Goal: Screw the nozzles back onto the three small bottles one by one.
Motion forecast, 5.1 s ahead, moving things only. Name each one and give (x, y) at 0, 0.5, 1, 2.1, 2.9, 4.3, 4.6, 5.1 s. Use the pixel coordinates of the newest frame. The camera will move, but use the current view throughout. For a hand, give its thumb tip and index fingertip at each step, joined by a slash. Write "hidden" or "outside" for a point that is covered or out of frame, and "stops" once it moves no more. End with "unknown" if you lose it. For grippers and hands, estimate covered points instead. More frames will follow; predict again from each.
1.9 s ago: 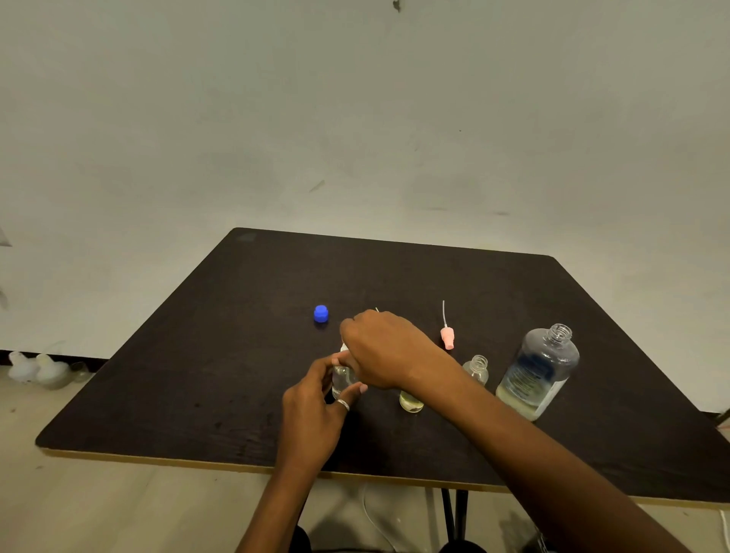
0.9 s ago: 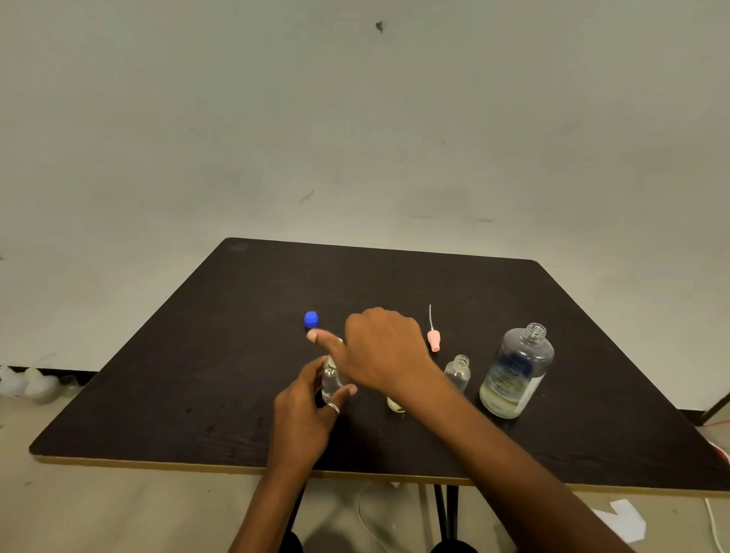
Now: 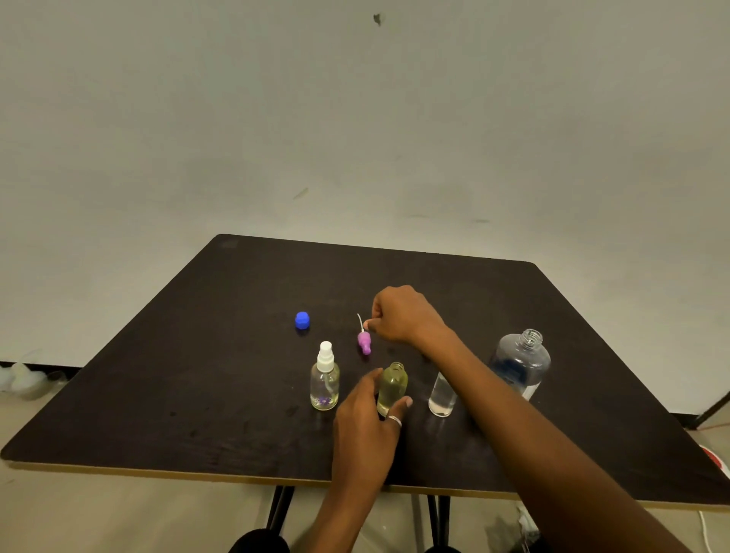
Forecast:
purple spray nozzle: (364, 342) (363, 336) (403, 301) (391, 360) stops
left hand: (407, 398)/(384, 367) (400, 398)/(384, 371) (402, 400)/(387, 373) (402, 400)/(389, 376) (402, 399)/(389, 381) (402, 399)/(387, 380) (402, 401)/(390, 377) (401, 400)/(392, 375)
right hand: (367, 322)/(379, 325) (367, 340)/(373, 338) (403, 309)/(389, 308) (392, 362)/(377, 356) (368, 359)/(405, 358) (366, 365)/(401, 357) (371, 372)/(388, 358) (383, 370)/(389, 360)

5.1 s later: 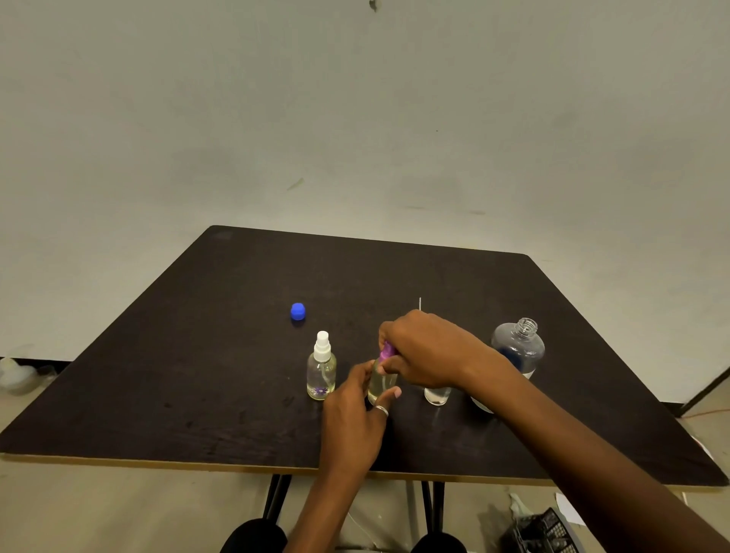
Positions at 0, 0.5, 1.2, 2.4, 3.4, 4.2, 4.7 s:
peach-pink spray nozzle: hidden hidden hidden (419, 332) (492, 301) (449, 353) (449, 357)
left hand: (398, 389)/(388, 365) (387, 397)/(379, 369) (408, 396)/(366, 349) (456, 395)/(440, 370) (455, 397)/(439, 374) stops
right hand: (380, 360)/(385, 350) (372, 353)/(396, 348) (386, 314)/(422, 333) (417, 335)/(424, 322) (489, 309)/(476, 303) (453, 355)/(434, 353) (445, 361)/(438, 358)

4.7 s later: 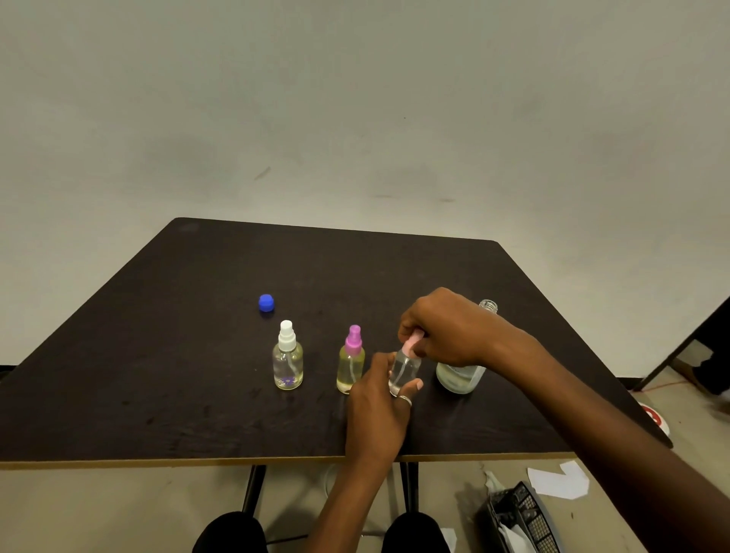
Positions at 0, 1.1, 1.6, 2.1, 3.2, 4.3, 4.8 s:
left hand: (420, 379)/(404, 361) (420, 380)/(404, 362) (421, 381)/(405, 361) (421, 381)/(405, 362) (420, 380)/(404, 362) (419, 387)/(397, 353) (307, 394)/(285, 371)
right hand: (409, 345)/(402, 342) (415, 347)/(400, 343) (380, 329)/(432, 347) (411, 349)/(405, 345) (411, 347)/(403, 345) (410, 349)/(403, 335) (367, 328)/(386, 300)

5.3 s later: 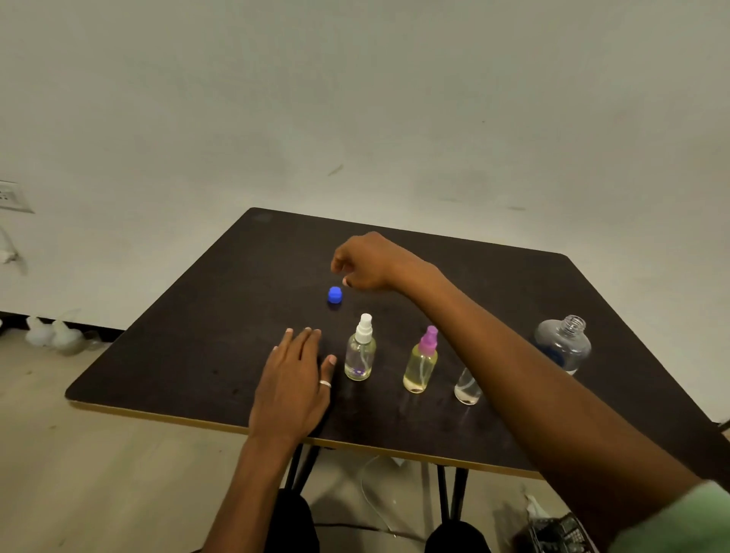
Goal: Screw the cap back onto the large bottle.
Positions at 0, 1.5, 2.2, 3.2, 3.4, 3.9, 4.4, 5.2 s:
blue bottle cap: (334, 295) (353, 277) (580, 302) (561, 315) (557, 313) (558, 314) (560, 315) (555, 308)
left hand: (330, 355)/(315, 329) (332, 359)/(322, 336) (611, 390)/(576, 323) (564, 364)/(518, 319) (564, 363)/(517, 320) (564, 363)/(531, 325) (560, 365)/(517, 319) (565, 365)/(524, 323)
right hand: (349, 278)/(335, 269) (365, 275)/(354, 270) (591, 310)/(560, 296) (560, 322)/(540, 307) (549, 317)/(547, 307) (536, 308)/(584, 320) (569, 316)/(542, 302) (529, 310)/(567, 317)

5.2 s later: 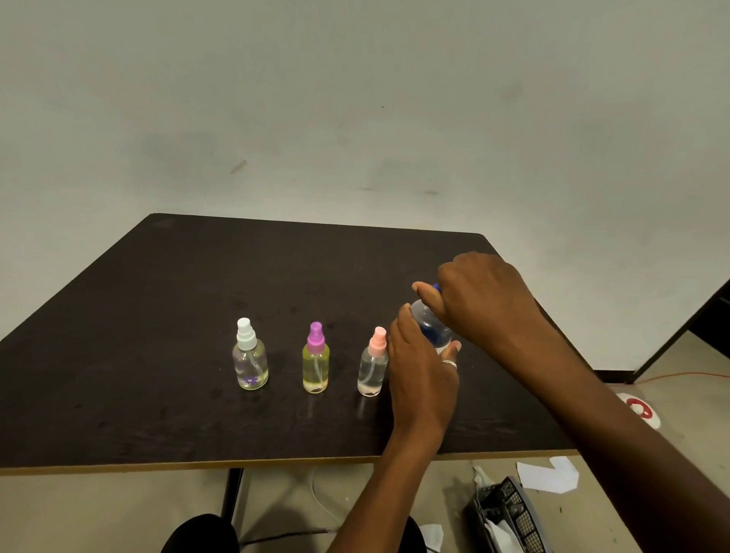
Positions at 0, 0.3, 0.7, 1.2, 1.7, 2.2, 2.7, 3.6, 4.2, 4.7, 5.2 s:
blue bottle cap: (437, 290) (438, 301) (439, 296) (443, 298) (446, 299) (452, 302) stops
left hand: (454, 345)/(415, 308) (455, 343)/(412, 306) (451, 344)/(407, 305) (453, 343)/(416, 310) (461, 352)/(408, 308) (460, 358)/(413, 320) (459, 358)/(415, 321) (462, 359)/(414, 320) (458, 358)/(415, 323) (457, 360)/(414, 324) (478, 362)/(413, 312)
right hand: (414, 295)/(449, 298) (422, 290)/(429, 284) (432, 302)/(419, 292) (410, 287)/(436, 290) (444, 294)/(427, 279) (454, 308)/(433, 292) (427, 303)/(451, 299) (457, 304)/(437, 288) (441, 301)/(471, 313) (439, 300)/(460, 305) (441, 304)/(455, 301)

